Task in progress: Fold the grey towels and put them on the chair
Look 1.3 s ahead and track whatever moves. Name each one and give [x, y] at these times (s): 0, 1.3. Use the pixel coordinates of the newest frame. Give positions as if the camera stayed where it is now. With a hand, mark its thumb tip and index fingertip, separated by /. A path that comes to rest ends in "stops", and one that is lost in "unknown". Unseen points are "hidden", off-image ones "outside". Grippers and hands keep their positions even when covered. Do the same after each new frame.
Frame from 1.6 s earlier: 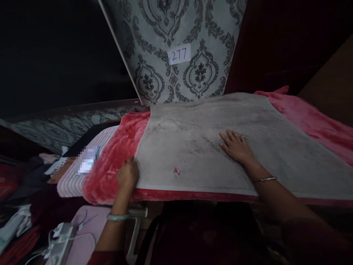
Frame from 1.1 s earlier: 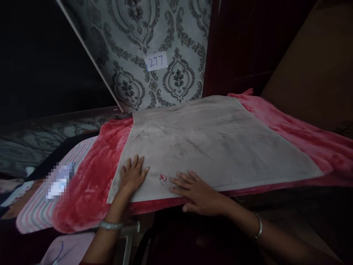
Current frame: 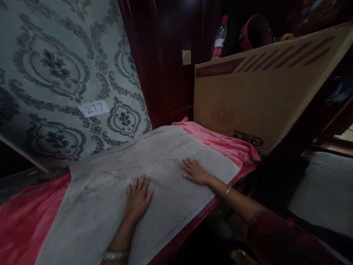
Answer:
left hand: [149, 190]/[148, 178] [128, 205]/[122, 192]
right hand: [182, 177]/[179, 166] [187, 151]/[185, 146]

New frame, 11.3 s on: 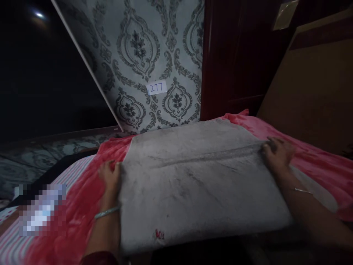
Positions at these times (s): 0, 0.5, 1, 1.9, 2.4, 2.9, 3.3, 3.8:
grey towel: [190, 169] [189, 170] [188, 169] [200, 168] [200, 169] [198, 170] [192, 169] [182, 169]
left hand: [121, 162]/[119, 160] [150, 168]/[150, 163] [145, 168]/[146, 164] [124, 176]/[118, 166] [113, 173]/[113, 167] stops
right hand: [264, 144]/[266, 138] [242, 152]/[236, 145] [242, 152]/[237, 148] [247, 155]/[244, 152] [246, 156]/[243, 153] [248, 155]/[246, 152] [250, 154]/[246, 151] [255, 151]/[248, 145]

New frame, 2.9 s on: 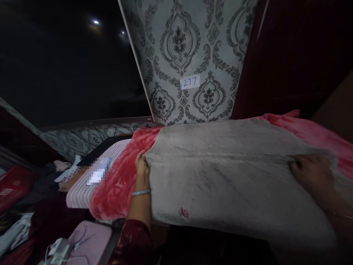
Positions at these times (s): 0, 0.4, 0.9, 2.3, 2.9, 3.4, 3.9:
grey towel: [223, 166] [217, 164] [206, 163] [221, 169] [224, 179] [224, 174] [224, 171]
right hand: [291, 160]/[288, 157] [293, 159]/[288, 155] [302, 158]/[293, 150] [321, 160]/[310, 152] outside unknown

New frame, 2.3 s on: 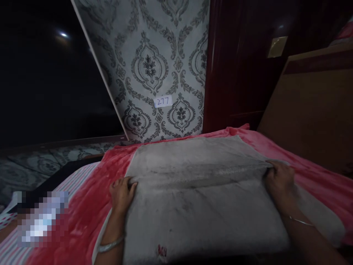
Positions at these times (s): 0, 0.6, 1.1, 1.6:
grey towel: [199, 188] [199, 204] [200, 196] [201, 190]
left hand: [135, 182]/[133, 179] [105, 174]/[102, 179] unknown
right hand: [270, 168]/[262, 161] [314, 156]/[305, 149] unknown

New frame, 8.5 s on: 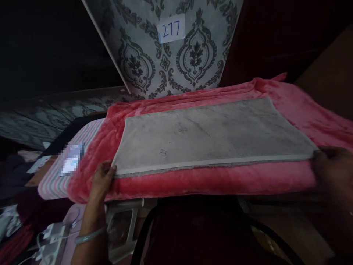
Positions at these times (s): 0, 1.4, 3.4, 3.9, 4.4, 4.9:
left hand: [114, 164]/[111, 162] [187, 142]/[188, 135] [143, 116]/[136, 115] [146, 129]/[141, 123] [146, 126]/[143, 121] [132, 127]/[129, 122]
right hand: [315, 152]/[319, 151] [206, 138]/[202, 129] [251, 104]/[252, 102] [228, 126]/[229, 118] unknown

